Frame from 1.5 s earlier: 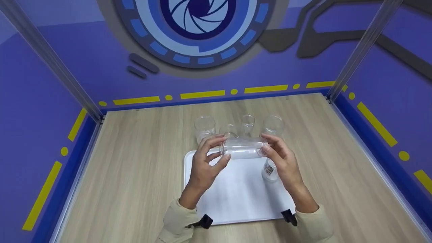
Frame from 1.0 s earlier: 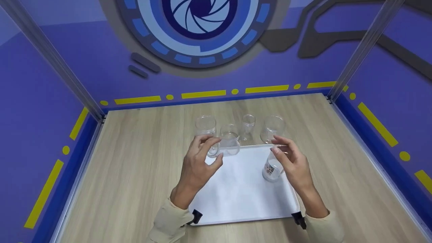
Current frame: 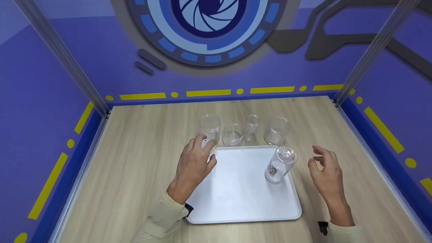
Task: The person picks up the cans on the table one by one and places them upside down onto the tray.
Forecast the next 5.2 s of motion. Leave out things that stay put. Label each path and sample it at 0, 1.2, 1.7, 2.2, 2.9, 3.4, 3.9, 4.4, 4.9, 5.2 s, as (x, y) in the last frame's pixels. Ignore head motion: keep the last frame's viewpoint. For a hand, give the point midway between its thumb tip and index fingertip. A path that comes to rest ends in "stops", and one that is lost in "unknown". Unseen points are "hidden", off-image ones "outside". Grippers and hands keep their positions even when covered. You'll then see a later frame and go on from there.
slim clear plastic can: (209, 150) (198, 155) (198, 156) (199, 156) (199, 157) (200, 156) (199, 160) stops
left hand: (217, 149) (206, 154) (205, 154) (206, 155) (207, 153) (208, 153) (210, 150) (210, 139) (211, 133) (209, 127)
right hand: (313, 156) (294, 179) stops

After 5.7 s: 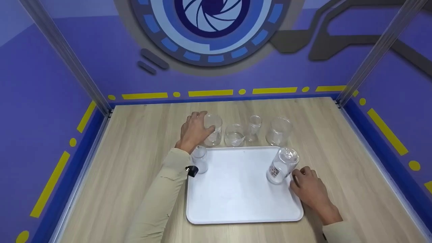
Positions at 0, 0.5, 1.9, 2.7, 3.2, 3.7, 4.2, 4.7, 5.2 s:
wide clear plastic can: (213, 130) (213, 130) (213, 131) (213, 129) (212, 122) (212, 122) (218, 124) (223, 128) (224, 129)

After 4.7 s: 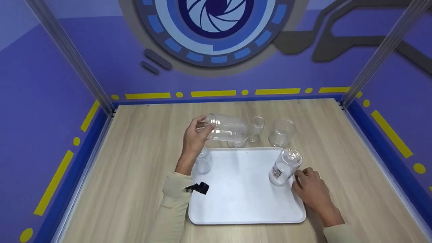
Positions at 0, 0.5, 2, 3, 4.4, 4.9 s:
wide clear plastic can: (226, 128) (227, 129) (227, 133) (229, 134) (236, 137) (239, 139)
left hand: (212, 123) (211, 127) (210, 131) (212, 131) (218, 135) (221, 136)
right hand: (297, 180) (297, 179) (312, 153) (291, 144) (267, 139) (264, 140)

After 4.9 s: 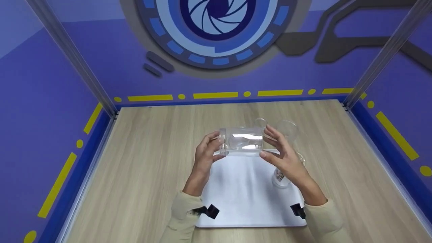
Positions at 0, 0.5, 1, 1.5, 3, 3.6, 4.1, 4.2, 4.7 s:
wide clear plastic can: (241, 141) (243, 143) (245, 143) (246, 145) (252, 149) (256, 155) (256, 161) (256, 161) (254, 166)
left hand: (223, 138) (225, 139) (226, 139) (227, 140) (199, 143) (192, 150) (190, 159) (191, 161) (196, 166)
right hand: (267, 142) (265, 144) (266, 144) (267, 145) (271, 150) (267, 155) (262, 161) (261, 161) (258, 166)

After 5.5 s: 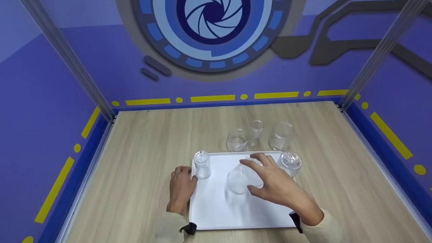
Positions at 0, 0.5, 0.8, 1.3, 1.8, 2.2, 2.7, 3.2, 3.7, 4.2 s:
wide clear plastic can: (244, 178) (238, 183) (235, 186) (229, 191) (225, 194) (221, 195) (216, 197) (215, 197) stops
right hand: (247, 176) (240, 182) (237, 185) (231, 189) (227, 191) (222, 192) (216, 194) (214, 194) (211, 194) (209, 194)

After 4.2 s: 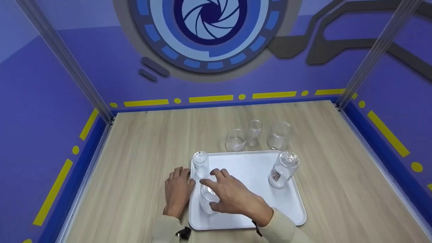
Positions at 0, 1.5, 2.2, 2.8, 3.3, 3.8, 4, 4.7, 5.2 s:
right hand: (208, 194) (204, 193) (213, 177) (226, 162) (238, 148) (248, 139) (253, 135) (268, 123) (276, 121)

